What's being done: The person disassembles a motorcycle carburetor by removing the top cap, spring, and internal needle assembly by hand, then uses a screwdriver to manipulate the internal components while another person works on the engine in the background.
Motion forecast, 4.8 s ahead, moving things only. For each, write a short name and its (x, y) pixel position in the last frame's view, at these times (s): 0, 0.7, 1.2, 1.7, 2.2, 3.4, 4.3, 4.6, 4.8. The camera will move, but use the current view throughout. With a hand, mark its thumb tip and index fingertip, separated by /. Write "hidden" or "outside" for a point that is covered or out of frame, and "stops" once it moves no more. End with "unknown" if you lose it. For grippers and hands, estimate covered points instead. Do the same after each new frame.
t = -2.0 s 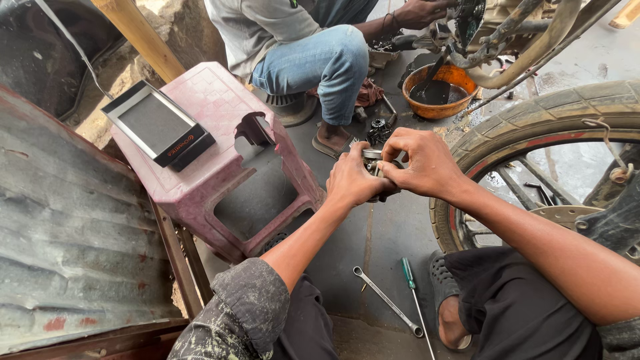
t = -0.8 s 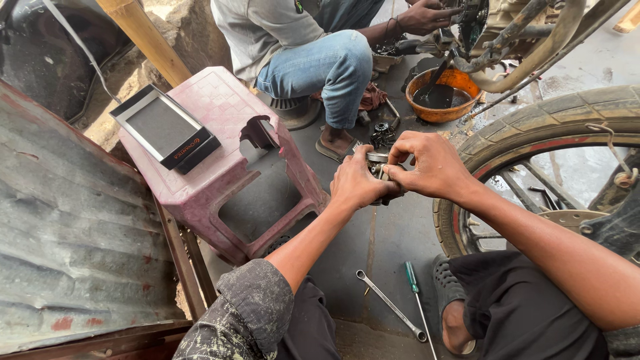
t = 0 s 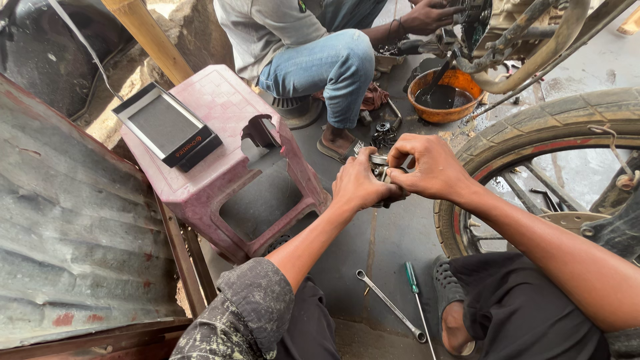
metal carburetor body: (379, 174) (379, 172) (374, 167) (366, 163) (367, 165) stops
round metal carburetor top cap: hidden (392, 177) (389, 164) (375, 149) (379, 154) stops
small metal screw: (384, 175) (391, 168) (396, 146) (399, 167) (395, 166) stops
left hand: (403, 193)/(371, 150) (405, 189)/(369, 149) (399, 174)/(361, 142) (386, 153)/(351, 134) (389, 157)/(352, 136) stops
right hand: (392, 172)/(396, 166) (400, 164)/(400, 158) (417, 148)/(408, 150) (407, 172)/(406, 169) (396, 167)/(401, 163) (394, 172)/(399, 170) stops

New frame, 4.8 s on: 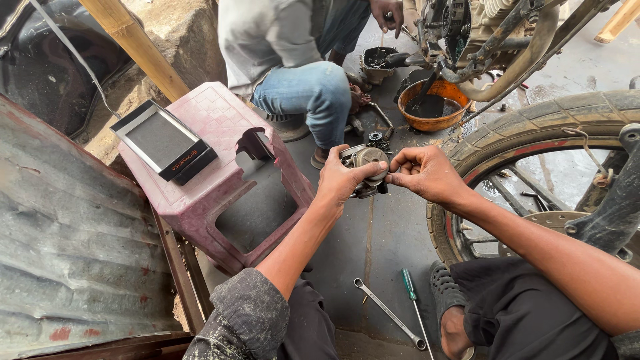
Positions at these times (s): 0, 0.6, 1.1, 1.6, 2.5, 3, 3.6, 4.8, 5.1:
metal carburetor body: (362, 174) (361, 173) (364, 173) (364, 176) (366, 183) (372, 196) (367, 200) (372, 197) (376, 194)
round metal carburetor top cap: (372, 163) (371, 161) (373, 161) (372, 164) (376, 176) (386, 192) (381, 197) (387, 195) (389, 188)
small metal screw: (387, 175) (385, 172) (387, 167) (389, 168) (393, 188) hidden hidden (367, 273) (363, 278)
left hand: (382, 168)/(348, 147) (380, 165)/(348, 146) (384, 166)/(350, 146) (383, 168)/(350, 147) (388, 183)/(349, 155) (394, 203)/(359, 167) (389, 209)/(352, 170) (395, 207)/(358, 165) (397, 198)/(362, 165)
right hand: (387, 179)/(391, 174) (386, 175)/(388, 168) (395, 168)/(395, 162) (402, 161)/(396, 161) (403, 188)/(399, 187) (436, 202)/(429, 200) (376, 283)/(374, 282) (379, 284)/(374, 267) (401, 205)/(395, 203)

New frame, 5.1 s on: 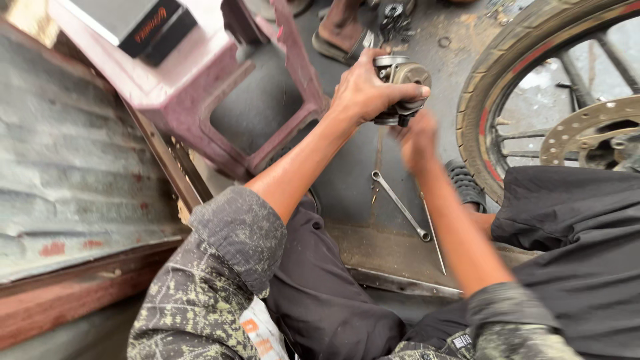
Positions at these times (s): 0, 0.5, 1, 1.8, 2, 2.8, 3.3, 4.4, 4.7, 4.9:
metal carburetor body: (394, 92) (408, 85) (412, 88) (422, 87) (416, 89) (422, 96) (421, 93) (422, 100) stops
round metal carburetor top cap: (412, 84) (423, 58) (421, 60) (426, 49) (421, 48) (429, 34) (467, 3) (438, 53) (433, 64) (440, 56)
left hand: (422, 96)/(379, 53) (429, 59)/(415, 37) (425, 51)/(419, 41) (433, 85)/(420, 40) (428, 81)/(410, 46) (442, 87)/(419, 44) (442, 80)/(417, 53) (400, 24)/(413, 40) (408, 25)/(421, 48) (413, 26)/(426, 53)
right hand: (417, 111)/(410, 109) (422, 121)/(426, 14) (420, 100)/(429, 23) (437, 88)/(435, 14) (431, 85)/(431, 15) (439, 67)/(434, 8) (479, 38)/outside (454, 86)/(444, 26) (449, 95)/(432, 39) (454, 89)/(444, 32)

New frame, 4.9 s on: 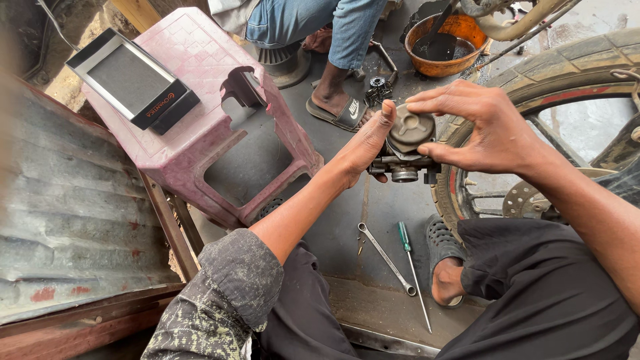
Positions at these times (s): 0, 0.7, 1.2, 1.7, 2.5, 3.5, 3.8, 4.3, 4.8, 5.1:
left hand: (387, 105)/(404, 118) (375, 104)/(393, 114) (370, 100)/(384, 112) (370, 98)/(390, 116) (414, 157)/(391, 130) (420, 145)/(394, 132) (420, 146)/(396, 130) (420, 148)/(394, 129) (418, 149)/(394, 125) (420, 154)/(394, 125)
right hand: (426, 152)/(412, 110) (419, 157)/(402, 116) (423, 152)/(409, 110) (418, 151)/(403, 109) (421, 134)/(409, 106) (425, 133)/(411, 107) (424, 134)/(408, 107) (427, 136)/(411, 104) (428, 139)/(411, 107) (426, 142)/(412, 112)

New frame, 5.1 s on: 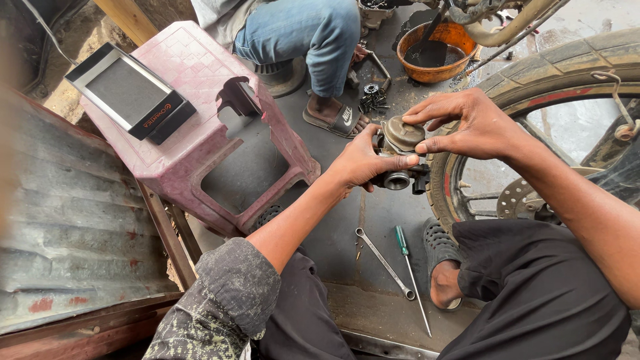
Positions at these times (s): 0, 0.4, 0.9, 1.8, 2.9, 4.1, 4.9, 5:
metal carburetor body: (397, 168) (398, 167) (397, 164) (387, 156) (387, 149) stops
round metal carburetor top cap: (404, 133) (406, 133) (403, 133) (396, 128) (404, 112) (406, 108) (399, 120) (398, 125)
left hand: (416, 161)/(391, 133) (418, 162)/(386, 127) (417, 162)/(383, 126) (411, 159)/(368, 119) (411, 161)/(368, 116) (409, 158)/(368, 116) (414, 157)/(373, 108) (407, 159)/(369, 116)
right hand: (422, 149)/(407, 120) (423, 149)/(410, 117) (421, 149)/(408, 118) (413, 143)/(401, 114) (408, 132)/(406, 98) (409, 129)/(407, 97) (408, 131)/(407, 100) (402, 142)/(402, 109)

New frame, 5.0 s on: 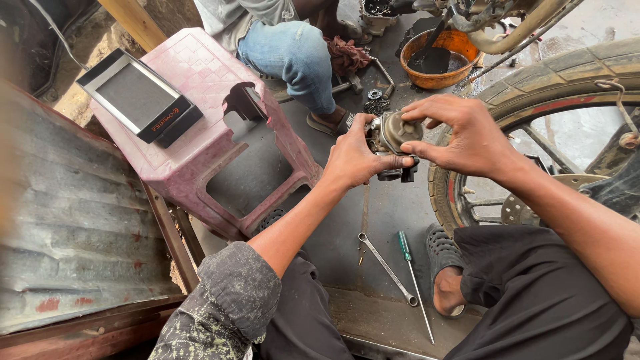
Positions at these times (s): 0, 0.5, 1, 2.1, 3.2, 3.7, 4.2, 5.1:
round metal carburetor top cap: (402, 131) (415, 111) (403, 130) (407, 128) (393, 133) (401, 118) (401, 128) (404, 119)
right hand: (406, 148)/(406, 116) (415, 135)/(414, 100) (408, 139)/(406, 108) (413, 140)/(412, 109) (397, 145)/(394, 116) (402, 133)/(404, 103) (404, 142)/(404, 112) (409, 139)/(406, 109)

